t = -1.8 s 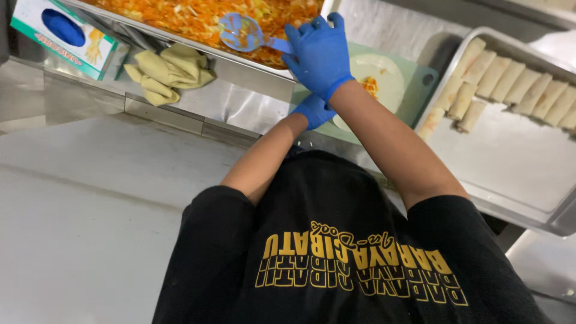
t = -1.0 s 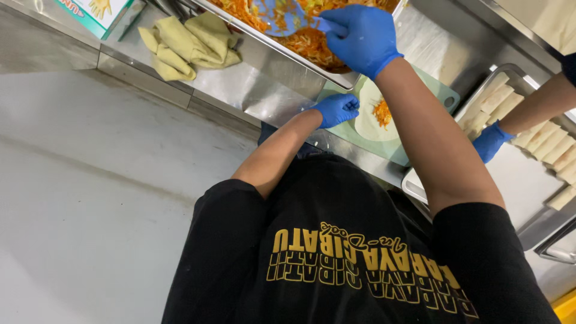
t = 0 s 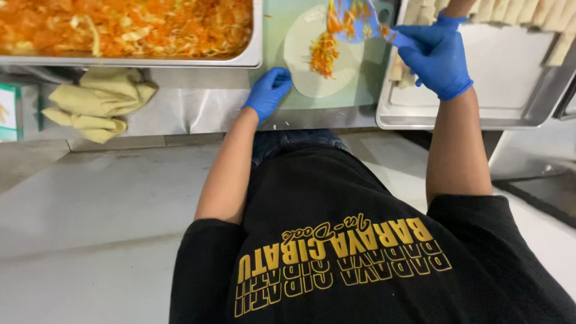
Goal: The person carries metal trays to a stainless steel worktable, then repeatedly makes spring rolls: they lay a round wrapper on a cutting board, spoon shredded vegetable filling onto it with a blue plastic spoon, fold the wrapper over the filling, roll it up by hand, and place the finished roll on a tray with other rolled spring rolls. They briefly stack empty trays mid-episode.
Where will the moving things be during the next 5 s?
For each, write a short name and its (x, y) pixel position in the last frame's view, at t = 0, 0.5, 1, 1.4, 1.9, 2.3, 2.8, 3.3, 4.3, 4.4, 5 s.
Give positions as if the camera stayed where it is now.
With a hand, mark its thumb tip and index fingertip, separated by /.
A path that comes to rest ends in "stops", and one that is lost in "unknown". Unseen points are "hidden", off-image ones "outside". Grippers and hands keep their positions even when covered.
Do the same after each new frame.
blue plastic spoon: (371, 25) (350, 47) outside outside stops
left hand: (295, 80)/(294, 72) (285, 78)/(283, 73) (299, 74)/(289, 59) (289, 76)/(286, 64) (291, 70)/(279, 63) (297, 68)/(287, 61) (290, 86)/(292, 79) (279, 91)/(286, 90) (294, 64)/(285, 49) (294, 59)/(282, 47) (291, 41)/(286, 34)
right hand: (406, 50)/(399, 33) (382, 68)/(375, 55) (277, 19)/outside (315, 72)/(313, 58) (322, 103)/(331, 100) (318, 98)/(333, 98) (323, 99)/(341, 98) (325, 97)/(338, 97) (349, 65)/(357, 69) (346, 62)/(355, 66) (337, 48)/(347, 45)

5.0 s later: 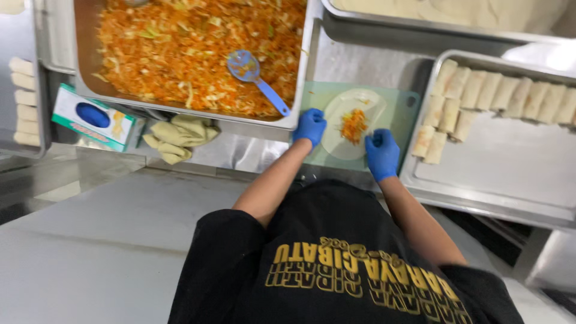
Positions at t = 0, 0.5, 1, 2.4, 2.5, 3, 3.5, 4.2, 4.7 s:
round spring roll wrapper: (354, 124) (352, 124) (354, 124) (361, 126) (365, 126) stops
left hand: (329, 113)/(326, 108) (331, 124)/(326, 123) (345, 126)/(341, 122) (347, 116)/(340, 114) (347, 116)/(341, 114) (350, 119)/(345, 116) (340, 138)/(343, 119) (330, 138)/(336, 124) (329, 138)/(334, 126)
right hand: (362, 124)/(372, 123) (352, 143)/(353, 133) (350, 142)/(351, 134) (370, 137)/(392, 124) (371, 137)/(392, 125) (378, 137)/(397, 126) (376, 140)/(408, 120) (371, 144)/(400, 122) (370, 145)/(395, 123)

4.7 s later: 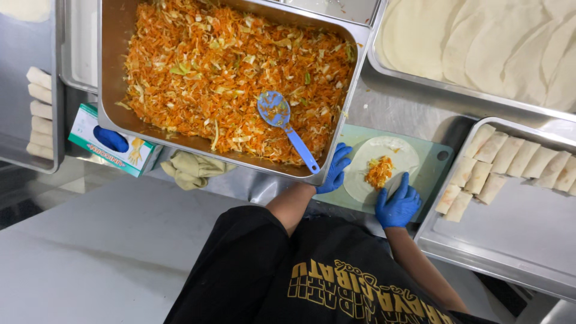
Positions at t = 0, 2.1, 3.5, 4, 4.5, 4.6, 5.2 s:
left hand: (340, 173)/(346, 162) (344, 169)/(349, 154) (377, 146)/(395, 136) (366, 151)/(393, 137) (368, 159)/(386, 143) (366, 174)/(381, 160) (350, 191)/(357, 176)
right hand: (381, 186)/(409, 168) (385, 187)/(409, 170) (382, 163)/(385, 139) (375, 194)/(368, 177) (397, 199)/(392, 177) (396, 200)/(399, 185) (371, 197)/(376, 192)

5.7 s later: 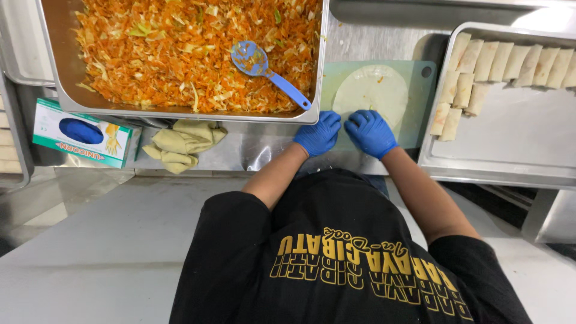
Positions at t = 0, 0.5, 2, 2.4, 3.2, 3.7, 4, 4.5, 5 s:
round spring roll wrapper: (370, 101) (373, 112) (373, 110) (375, 108) (376, 104) (376, 109) (374, 109) (373, 107) (368, 102)
left hand: (337, 134)/(336, 128) (339, 149)/(343, 139) (350, 119)/(349, 109) (366, 122)/(368, 112) (367, 109)/(372, 94) (359, 129)/(368, 118) (358, 129)/(369, 120) (358, 130)/(373, 117) (357, 129)/(368, 122)
right hand: (347, 130)/(344, 122) (375, 149)/(377, 143) (373, 122)/(374, 110) (375, 120)/(377, 118) (353, 143)/(368, 117) (371, 142)/(374, 121) (390, 130)/(399, 134) (382, 123)/(407, 119) (375, 125)/(378, 115)

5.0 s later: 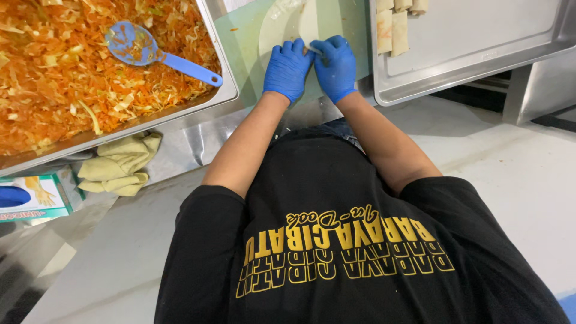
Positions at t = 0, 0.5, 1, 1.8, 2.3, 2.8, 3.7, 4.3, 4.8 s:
round spring roll wrapper: (292, 31) (291, 37) (291, 39) (280, 33) (256, 38) (296, 26) hidden hidden hidden
left hand: (300, 66)/(310, 53) (298, 68)/(302, 55) (299, 71)/(298, 61) (284, 80)/(287, 55) (264, 86)/(265, 63) (309, 35)/(301, 35) outside outside outside
right hand: (317, 54)/(316, 41) (318, 64)/(308, 49) (312, 68)/(306, 61) (296, 72)/(293, 61) (485, 48)/(492, 42) (567, 17)/(563, 30) outside outside outside

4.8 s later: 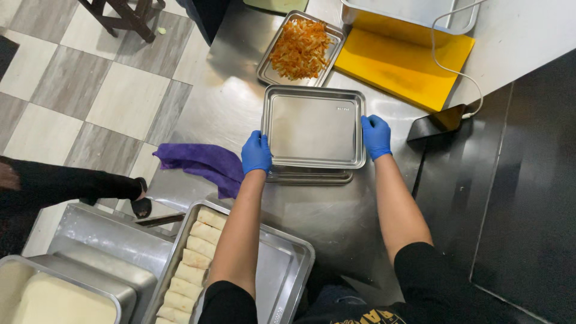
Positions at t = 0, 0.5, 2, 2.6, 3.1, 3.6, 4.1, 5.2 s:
small steel tray: (314, 128) (325, 128) (313, 132) (292, 142) (309, 133) (308, 136) (286, 168) (286, 168)
stack of small steel trays: (309, 171) (301, 161) (311, 153) (309, 139) stops
left hand: (264, 135)/(261, 136) (262, 154)/(255, 155) (267, 162)/(261, 165) (282, 291)/(285, 298) outside outside outside outside
right hand: (361, 114)/(364, 123) (364, 134)/(359, 133) (355, 127)/(362, 121) (291, 211)/(302, 216) (309, 166)/(319, 155) (317, 169)/(324, 166) (254, 270)/(248, 275) outside

